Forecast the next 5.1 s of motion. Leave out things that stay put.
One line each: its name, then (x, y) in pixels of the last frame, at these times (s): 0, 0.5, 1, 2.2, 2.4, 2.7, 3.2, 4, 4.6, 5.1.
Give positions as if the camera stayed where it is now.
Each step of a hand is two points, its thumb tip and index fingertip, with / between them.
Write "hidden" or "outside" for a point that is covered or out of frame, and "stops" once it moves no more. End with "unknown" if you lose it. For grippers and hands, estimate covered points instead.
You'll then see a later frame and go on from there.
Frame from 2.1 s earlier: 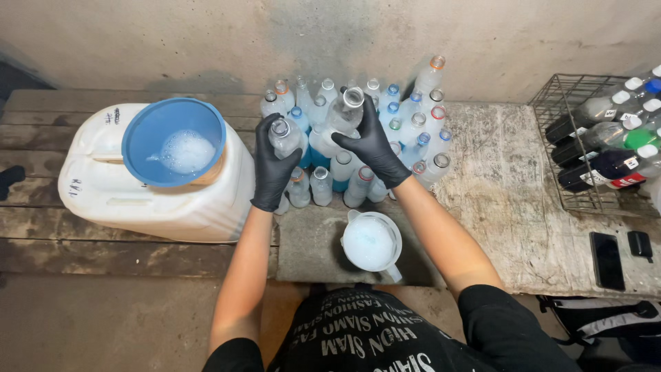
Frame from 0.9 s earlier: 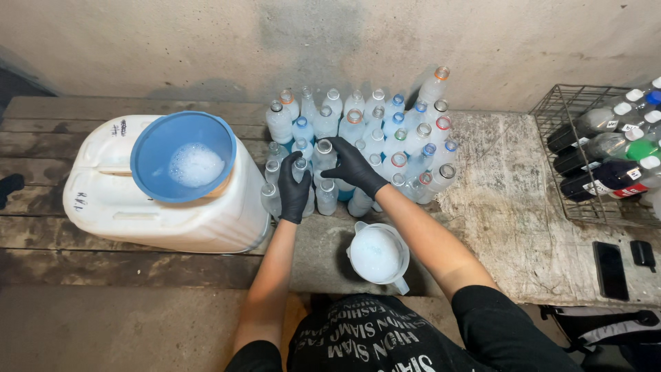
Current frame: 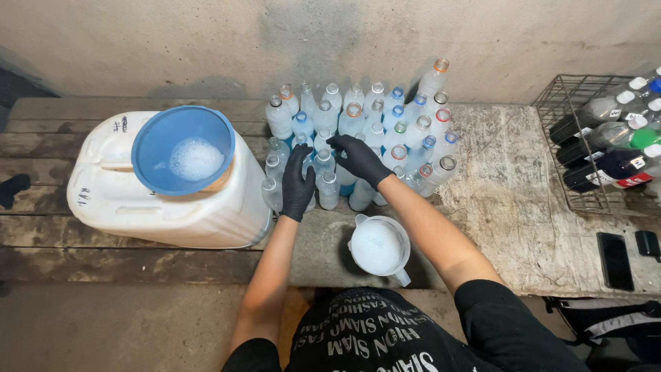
clear plastic bottle with blue neck ring: (303, 128) (303, 128) (306, 131) (303, 143) (304, 200) (319, 242) (320, 244) (316, 242) (322, 246) (311, 248)
clear plastic bottle with white neck ring: (323, 143) (323, 143) (327, 144) (431, 147) (460, 203) (455, 242) (434, 247) (428, 249) (449, 250) (460, 260)
left hand: (310, 169)/(312, 150) (311, 143)/(304, 133) (309, 149)/(300, 143) (279, 119)/(274, 103) (282, 189)/(280, 172) (313, 248)/(307, 234) (320, 255)/(314, 243) (334, 250)/(312, 230) (321, 262)/(308, 234) (311, 261)/(322, 230)
right hand: (339, 163)/(332, 145) (332, 148)/(322, 131) (329, 147)/(324, 136) (462, 120)/(476, 79) (483, 182)/(493, 146) (460, 241)/(470, 220) (440, 251)/(449, 235) (409, 259)/(429, 243) (434, 259)/(450, 234) (450, 277)/(449, 243)

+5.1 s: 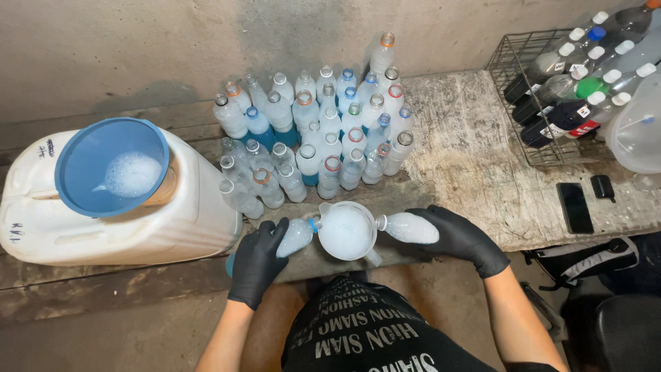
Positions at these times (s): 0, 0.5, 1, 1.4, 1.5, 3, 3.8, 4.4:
clear plastic bottle with blue neck ring: (273, 245) (272, 244) (267, 241) (265, 241) (265, 241) (259, 244) (270, 226) (273, 213)
clear plastic bottle with white neck ring: (426, 231) (431, 230) (438, 228) (443, 227) (445, 227) (447, 222) (445, 202) (443, 188)
left hand: (282, 257)/(287, 224) (277, 253)/(294, 224) (271, 245)/(291, 221) (269, 246)/(290, 221) (269, 248)/(290, 221) (259, 227)/(292, 216) (284, 212)/(305, 209) (291, 202)/(307, 198)
right hand: (420, 250)/(415, 217) (426, 249)/(418, 218) (436, 246)/(425, 215) (442, 244)/(429, 214) (445, 242)/(431, 213) (447, 238)/(431, 207) (443, 214)/(422, 192) (442, 188)/(416, 176)

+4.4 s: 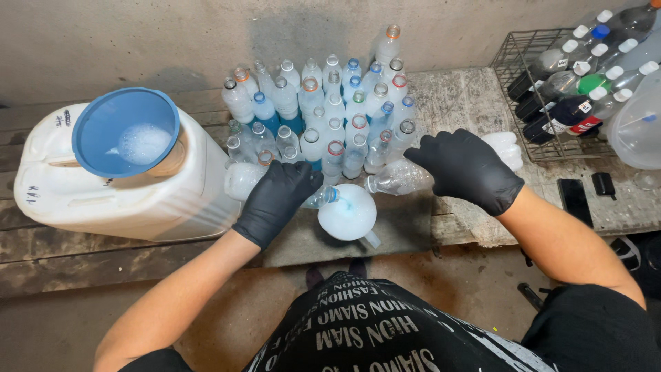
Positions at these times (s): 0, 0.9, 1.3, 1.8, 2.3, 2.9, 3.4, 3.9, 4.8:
clear plastic bottle with blue neck ring: (278, 187) (259, 142) (240, 81) (257, 104) (267, 118) (270, 128) stops
clear plastic bottle with white neck ring: (444, 167) (379, 108) (298, 70) (290, 89) (293, 109) (294, 122) stops
left hand: (295, 180)/(312, 177) (273, 150)/(235, 113) (254, 84)/(215, 46) (271, 108)/(245, 78) (282, 124)/(267, 97) (271, 124)/(277, 115) (274, 122)/(281, 112) (317, 209)/(306, 177) (349, 255)/(322, 205)
right hand: (444, 170)/(418, 159) (382, 121)/(384, 90) (289, 73)/(304, 28) (279, 104)/(288, 68) (291, 122)/(291, 87) (300, 132)/(292, 104) (305, 121)/(301, 102) (385, 193)/(385, 177) (374, 243)/(377, 234)

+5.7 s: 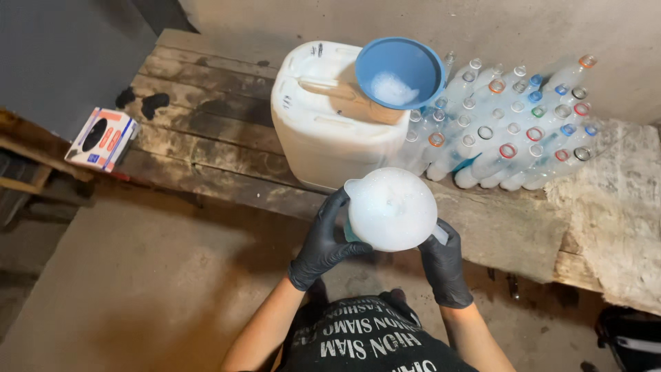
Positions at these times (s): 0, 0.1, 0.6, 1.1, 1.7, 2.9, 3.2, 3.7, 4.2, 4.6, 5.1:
clear plastic measuring pitcher: (389, 212) (389, 208) (466, 153) (494, 90) (500, 77) (506, 65) (506, 63) stops
left hand: (374, 248)/(354, 192) (364, 241)/(351, 185) (366, 123)/(351, 77) (382, 103)/(368, 65) (383, 106)/(369, 69) stops
right hand: (420, 235)/(428, 227) (423, 235)/(431, 227) (528, 170)/(538, 164) (560, 81)/(567, 90) (555, 56)/(570, 69) (540, 39)/(563, 50) (539, 34)/(563, 51) (528, 31)/(551, 51) (528, 29)/(550, 47) (521, 30)/(542, 51) (515, 30)/(540, 44)

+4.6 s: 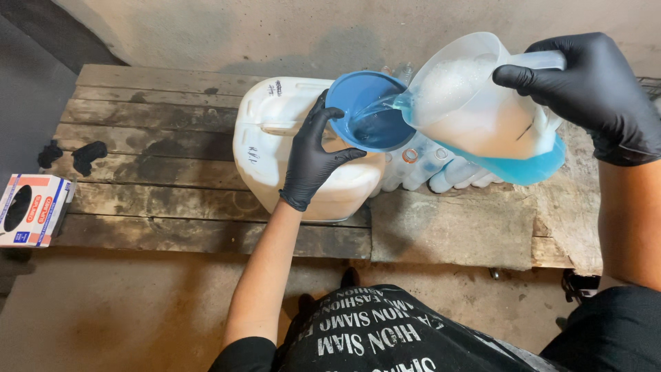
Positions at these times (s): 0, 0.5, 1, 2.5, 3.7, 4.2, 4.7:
clear plastic measuring pitcher: (487, 110) (486, 107) (491, 106) (504, 106) (509, 100) stops
right hand: (499, 71)/(522, 91) (492, 71)/(517, 83) (492, 68)/(516, 83) (487, 70)/(517, 85) (480, 65)/(519, 82) (476, 67)/(511, 80) (469, 69)/(498, 77)

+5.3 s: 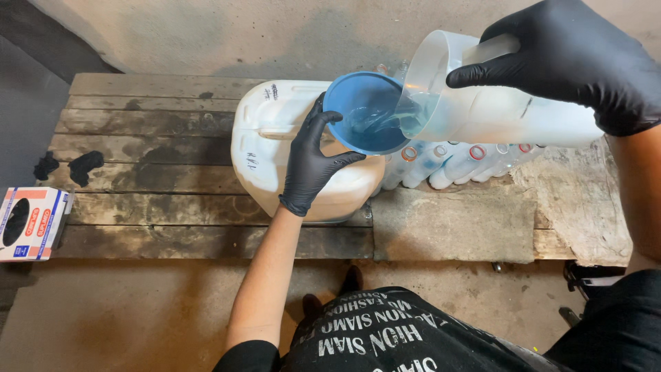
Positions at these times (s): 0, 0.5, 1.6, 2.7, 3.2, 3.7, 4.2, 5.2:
clear plastic measuring pitcher: (496, 93) (477, 84) (429, 60) (459, 54) (470, 123) (415, 238) (551, 292) (523, 229)
left hand: (364, 154)/(341, 119) (364, 155)/(342, 120) (364, 155)/(342, 120) (361, 152)/(340, 120) (350, 162)/(307, 113) (359, 268)/(360, 236) (491, 308)/(499, 284) (502, 259)/(495, 237)
right hand: (452, 77)/(490, 82) (442, 85)/(486, 86) (405, 120)/(450, 116) (418, 99)/(479, 90) (511, 113)/(513, 141) (470, 276)/(467, 262) (581, 351)/(555, 345) (546, 258)/(533, 265)

